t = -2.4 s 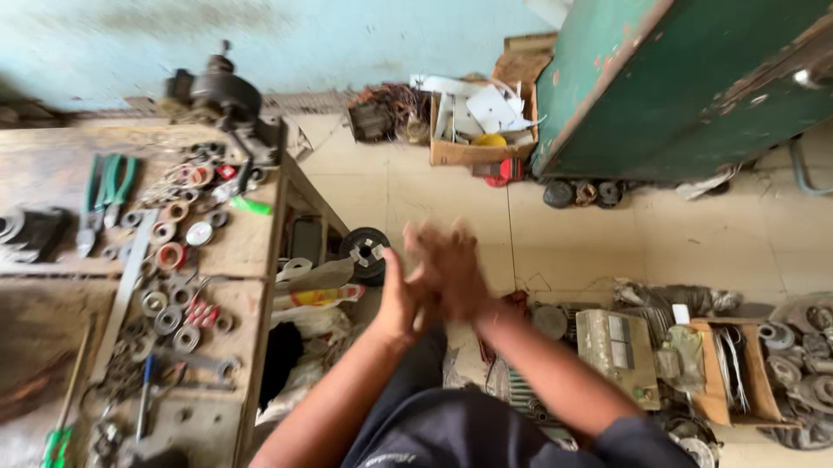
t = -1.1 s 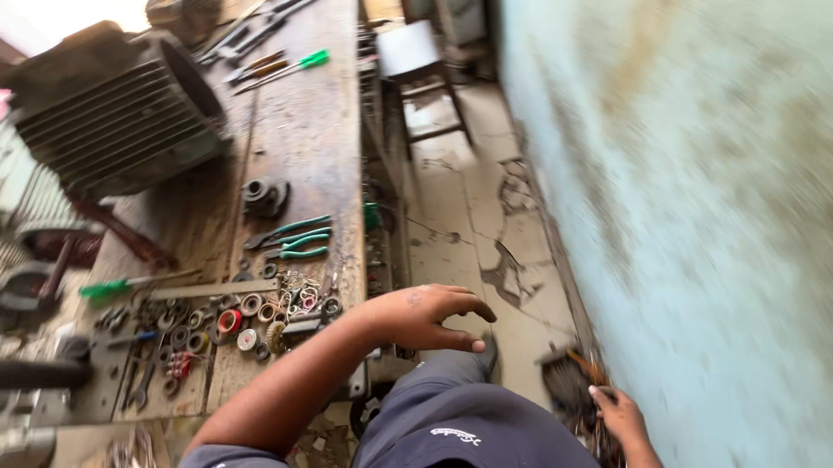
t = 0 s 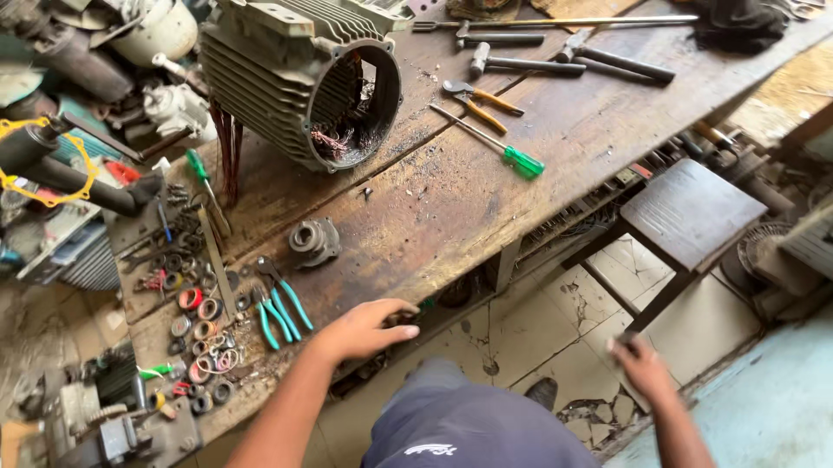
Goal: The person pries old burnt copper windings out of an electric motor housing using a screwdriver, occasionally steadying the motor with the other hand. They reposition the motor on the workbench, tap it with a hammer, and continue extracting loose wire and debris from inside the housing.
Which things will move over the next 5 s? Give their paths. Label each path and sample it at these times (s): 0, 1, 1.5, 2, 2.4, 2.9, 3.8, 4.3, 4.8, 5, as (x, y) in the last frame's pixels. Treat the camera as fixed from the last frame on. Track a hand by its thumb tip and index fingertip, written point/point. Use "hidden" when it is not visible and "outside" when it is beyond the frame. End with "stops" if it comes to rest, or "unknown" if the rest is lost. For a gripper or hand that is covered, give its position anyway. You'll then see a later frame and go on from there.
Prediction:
left hand: (413, 332)/(413, 310) (344, 236)/(338, 227) (418, 243)/(407, 240) (410, 181)/(439, 159) (402, 196)/(438, 155) (430, 239)/(477, 199) (443, 239)/(449, 236) (278, 169)/(271, 172) unknown
right hand: (604, 340)/(612, 335) (481, 176)/(482, 169) (484, 157)/(479, 151) (462, 204)/(431, 163) (444, 192)/(428, 170) (482, 257)/(465, 209) (504, 190)/(490, 173) (447, 87)/(440, 61) (389, 64)/(384, 30) (383, 61)/(381, 26)

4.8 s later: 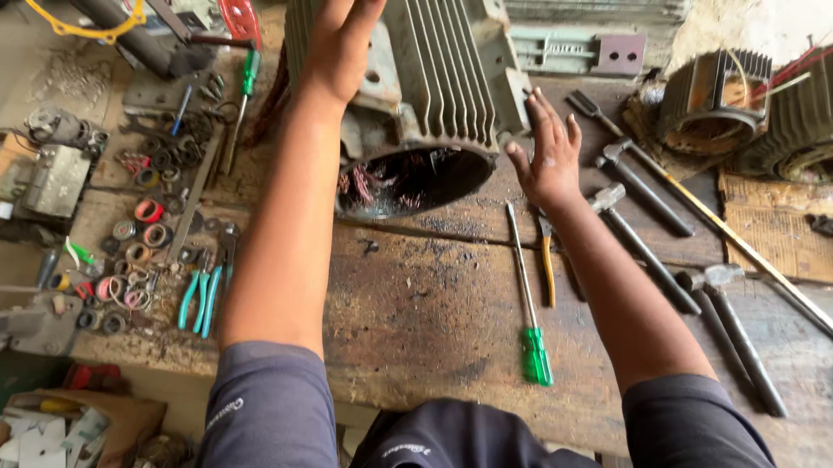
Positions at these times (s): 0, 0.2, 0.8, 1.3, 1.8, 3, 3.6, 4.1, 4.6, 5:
large grey finned motor housing: (414, 97) (414, 95) (409, 83) (407, 86) (413, 71) (421, 111) (458, 61) (495, 69) (509, 63) (522, 57)
small sledgehammer with metal handle: (638, 243) (638, 243) (638, 243) (638, 243) (638, 243) (638, 243) (626, 245) (619, 250) (628, 242) (639, 307)
right hand: (505, 148)/(535, 100) (499, 146)/(533, 99) (450, 107)/(464, 75) (451, 114)/(468, 86) (456, 117)/(473, 99) (541, 105)/(531, 86) (603, 264)/(624, 250) (604, 263)/(623, 250) (622, 252)/(638, 248) (646, 335)/(636, 342)

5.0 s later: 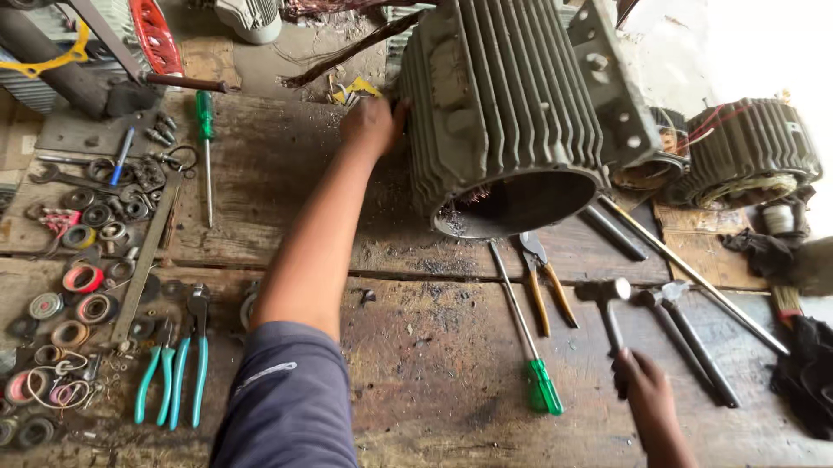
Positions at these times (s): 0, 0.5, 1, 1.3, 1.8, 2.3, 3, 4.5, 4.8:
small sledgehammer with metal handle: (612, 328) (552, 420) (440, 331) (452, 171) (444, 149) (450, 103) (494, 299) (437, 338) (418, 324)
left hand: (404, 104)/(383, 111) (398, 91)/(390, 109) (404, 179)/(388, 150) (399, 217)/(389, 205) (400, 232)/(394, 226) (401, 234)/(392, 229) (440, 136)/(427, 148) (379, 148)/(381, 149) (406, 159)/(393, 143)
right hand: (622, 352)/(611, 359) (542, 447)/(551, 440) (444, 361)/(449, 349) (475, 200)/(484, 212) (462, 173)/(476, 189) (459, 149)/(481, 165) (505, 320)/(496, 331) (433, 351)/(440, 363) (415, 341)/(417, 350)

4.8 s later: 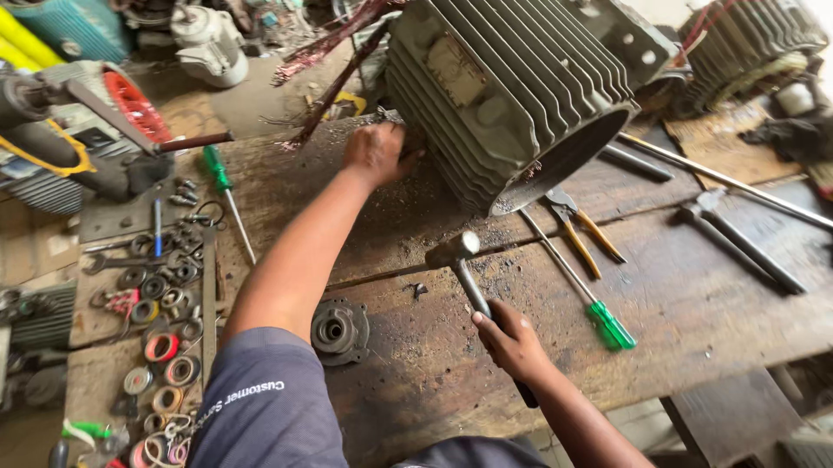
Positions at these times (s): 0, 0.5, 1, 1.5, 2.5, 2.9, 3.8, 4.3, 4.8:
small sledgehammer with metal handle: (476, 299) (473, 121) (441, 89) (435, 70) (503, 107) (518, 255) (491, 280) (477, 220) (459, 118)
left hand: (413, 151)/(396, 140) (412, 178)/(404, 175) (349, 211)/(353, 206) (363, 201)/(368, 197) (440, 141)/(412, 137) (415, 123)/(424, 132) (404, 119)/(391, 138) (382, 131)/(386, 152) (373, 163)/(381, 184)
right hand: (476, 316)/(479, 325) (472, 148)/(480, 160) (444, 110)/(470, 119) (441, 102)/(471, 125) (514, 142)/(515, 164) (521, 271)/(520, 287) (493, 291)/(500, 305) (473, 234)/(477, 249) (448, 149)/(473, 161)

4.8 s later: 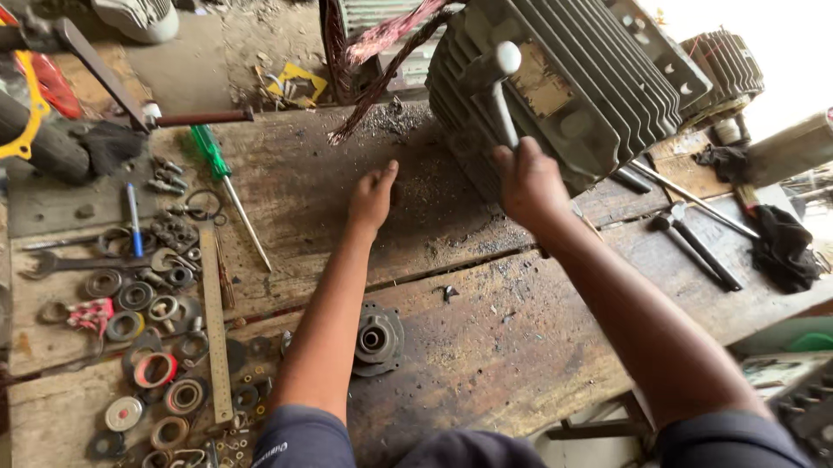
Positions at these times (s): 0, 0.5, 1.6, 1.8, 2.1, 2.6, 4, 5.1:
small sledgehammer with metal handle: (505, 124) (550, 92) (485, 151) (504, 133) (494, 122) (554, 83) (482, 138) (468, 124)
left hand: (396, 159)/(394, 181) (480, 149)/(453, 130) (409, 160)/(396, 140) (417, 157)/(394, 129) (424, 161)/(395, 122) (452, 163)/(418, 125) (395, 130)/(389, 159) (415, 154)/(405, 145)
right hand: (494, 153)/(510, 167) (553, 114)/(552, 146) (491, 166)/(504, 179) (492, 158)/(505, 169) (490, 146)/(509, 156) (534, 128)/(539, 146) (483, 161)/(497, 175) (489, 118)/(512, 130)

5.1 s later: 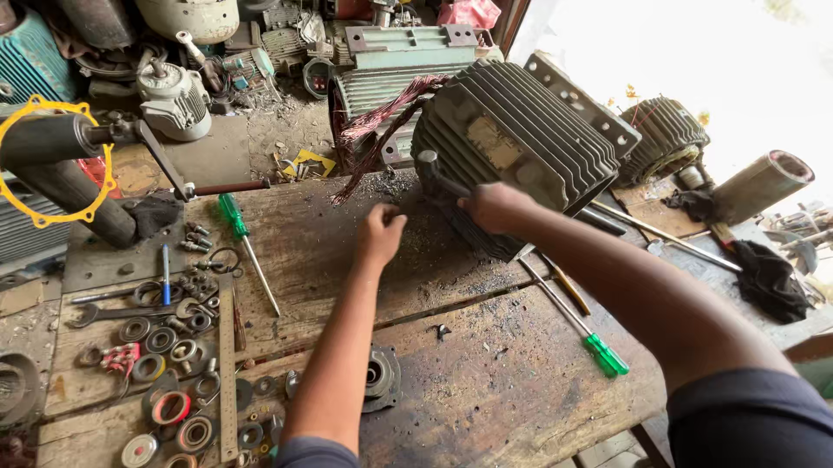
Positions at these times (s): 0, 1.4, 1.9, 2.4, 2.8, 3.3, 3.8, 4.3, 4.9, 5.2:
small sledgehammer with metal handle: (448, 186) (529, 308) (518, 309) (511, 318) (533, 337) (506, 324) (460, 162) (454, 165) (470, 167) (457, 166)
left hand: (404, 213)/(396, 207) (402, 208)/(400, 192) (442, 210)/(425, 219) (429, 208)/(416, 199) (424, 200)/(411, 200) (387, 186)/(395, 203) (369, 222)/(367, 231) (369, 231)/(386, 246) (378, 232)/(387, 248) (408, 226)/(400, 230)
right hand: (464, 179)/(486, 189) (535, 324)/(539, 339) (520, 322)/(528, 335) (521, 335)/(531, 349) (542, 362)/(545, 364) (512, 343)/(516, 345) (469, 195)/(483, 201) (465, 186)/(484, 198) (475, 186)/(503, 201) (472, 178)/(491, 194)

